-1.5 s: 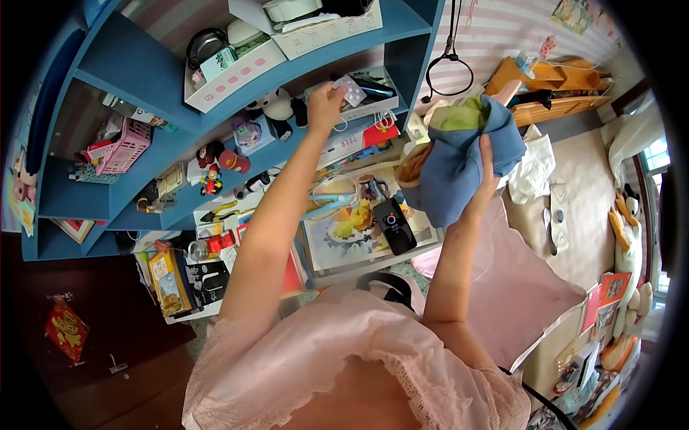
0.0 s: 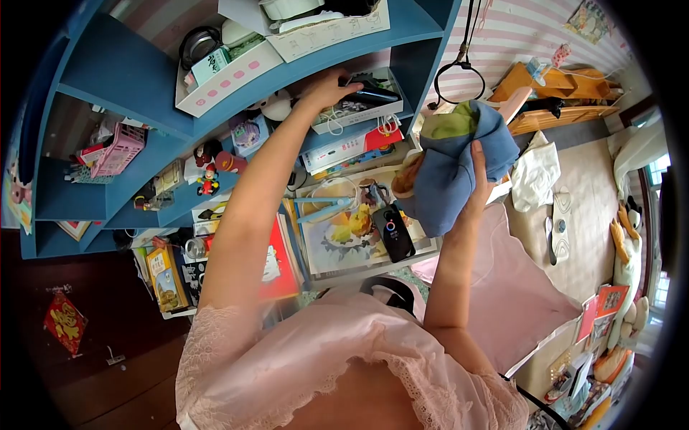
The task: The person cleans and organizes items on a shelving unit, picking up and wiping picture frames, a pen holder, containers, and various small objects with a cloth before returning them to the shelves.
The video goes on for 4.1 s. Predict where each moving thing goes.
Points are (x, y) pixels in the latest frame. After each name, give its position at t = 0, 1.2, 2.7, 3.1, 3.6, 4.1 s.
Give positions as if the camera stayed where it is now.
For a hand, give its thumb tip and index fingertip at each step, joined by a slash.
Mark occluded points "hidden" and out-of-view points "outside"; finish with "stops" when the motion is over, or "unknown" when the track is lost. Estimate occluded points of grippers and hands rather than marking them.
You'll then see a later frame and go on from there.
blue and green cloth: (454, 167) (435, 164) (289, 189) (273, 203) (298, 230) (351, 153)
panda plush toy: (276, 107) (276, 107) (267, 162) (259, 218) (238, 178) (252, 171)
white box of odds and ends: (361, 101) (356, 102) (346, 98) (346, 98) (346, 98) (355, 92)
left hand: (363, 89)/(345, 76) (349, 127)/(322, 99) (287, 175)/(274, 156) (265, 225)/(258, 192) (248, 198)/(245, 172) (259, 184)/(254, 160)
right hand: (477, 145)/(480, 133) (454, 142)/(457, 132) (281, 192)/(292, 154) (259, 204)/(273, 184) (293, 194)/(294, 190) (319, 141)/(326, 124)

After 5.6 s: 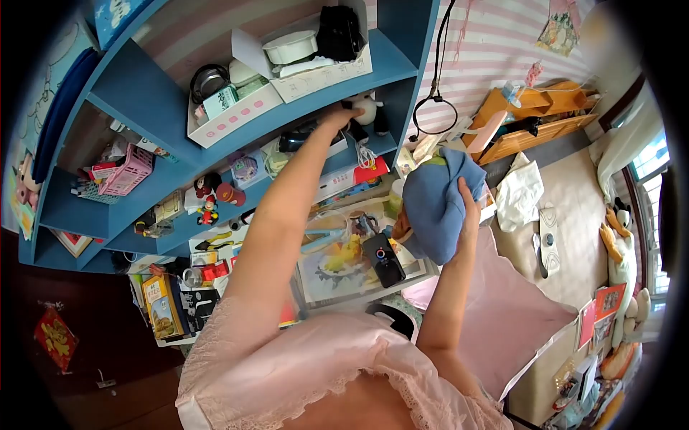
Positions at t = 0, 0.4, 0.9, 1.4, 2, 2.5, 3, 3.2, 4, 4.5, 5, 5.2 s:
blue and green cloth: (437, 202) (415, 194) (413, 196) (338, 196) (327, 185) (194, 285) (207, 252) (181, 303) (242, 263) (320, 218) (314, 207) (240, 238)
white cable: (273, 161) (273, 161) (325, 123) (273, 132) (168, 268) (141, 258) (146, 265) (159, 265) (122, 286) (192, 273) stops
left hand: (365, 111)/(346, 91) (366, 154)/(363, 131) (319, 111)/(325, 111) (237, 111)/(243, 103) (127, 263)/(133, 271) (135, 253)/(132, 260) (138, 266)/(139, 250) (151, 275)/(158, 260) (110, 294)/(121, 288) (225, 233)/(205, 218) (248, 201)/(233, 191) (251, 224)/(240, 207)
right hand: (462, 178)/(457, 176) (435, 169)/(431, 166) (434, 171)/(427, 168) (337, 186)/(337, 169) (330, 170)/(333, 155) (191, 275)/(172, 233) (199, 243)/(205, 223) (174, 297)/(172, 262) (238, 239)/(238, 230) (332, 190)/(328, 185) (320, 184)/(325, 174) (233, 238)/(232, 208)

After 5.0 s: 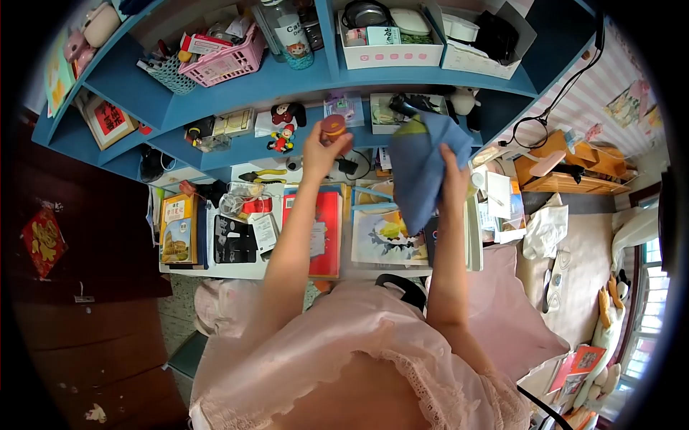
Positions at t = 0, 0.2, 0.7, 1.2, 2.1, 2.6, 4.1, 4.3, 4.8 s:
blue and green cloth: (423, 167) (364, 166) (361, 184) (336, 182) (385, 172) (317, 164) (277, 190) (269, 191) (307, 181)
red lidded cup: (333, 129) (335, 131) (344, 138) (262, 59) stops
colorful wooden clown figurine: (282, 140) (282, 140) (282, 140) (282, 139) (283, 138) (294, 155) (161, 106) stops
left hand: (352, 139)/(336, 125) (358, 160)/(354, 140) (363, 153)/(343, 121) (282, 65)/(254, 59) (288, 142)/(273, 133) (316, 158)/(307, 140) (173, 105)/(148, 110) (175, 109)/(162, 112) (175, 112)/(157, 118)
right hand: (442, 147)/(440, 142) (356, 163)/(367, 134) (369, 143)/(357, 133) (353, 154)/(359, 134) (402, 148)/(407, 138) (309, 168)/(321, 140) (283, 156)/(291, 151) (274, 156)/(282, 151) (316, 148)/(322, 142)

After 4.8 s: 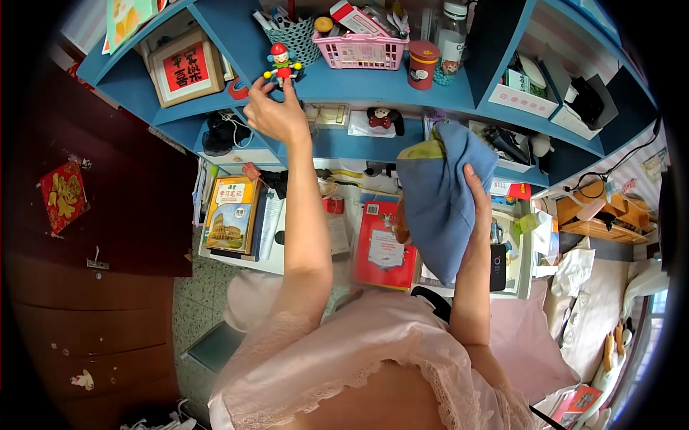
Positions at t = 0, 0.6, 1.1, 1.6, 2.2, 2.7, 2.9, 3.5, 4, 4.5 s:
blue and green cloth: (441, 196) (473, 203) (487, 202) (428, 184) (463, 200) (464, 208) (463, 207) (484, 202) (494, 204) (463, 194)
Minnie Mouse figure: (383, 118) (386, 121) (388, 122) (402, 135) (431, 165) (331, 81) stops
small black oval gadget: (399, 126) (399, 126) (399, 126) (399, 126) (399, 126) (399, 126) (399, 126) (404, 127) (401, 133) (425, 187)
left hand: (288, 83)/(265, 83) (381, 124)/(373, 104) (394, 136)/(382, 114) (418, 185)/(409, 156) (439, 177)/(419, 153) (333, 83)/(309, 69) (331, 84)/(311, 68) (410, 143)/(408, 133) (407, 139)/(404, 134) (442, 195)/(445, 175)
right hand: (467, 168)/(456, 161) (499, 179)/(488, 172) (514, 179)/(502, 172) (434, 197)/(434, 154) (475, 172)/(466, 159) (484, 177)/(472, 167) (485, 176)/(474, 166) (506, 177)/(499, 171) (515, 180)/(505, 174) (462, 178)/(461, 162)

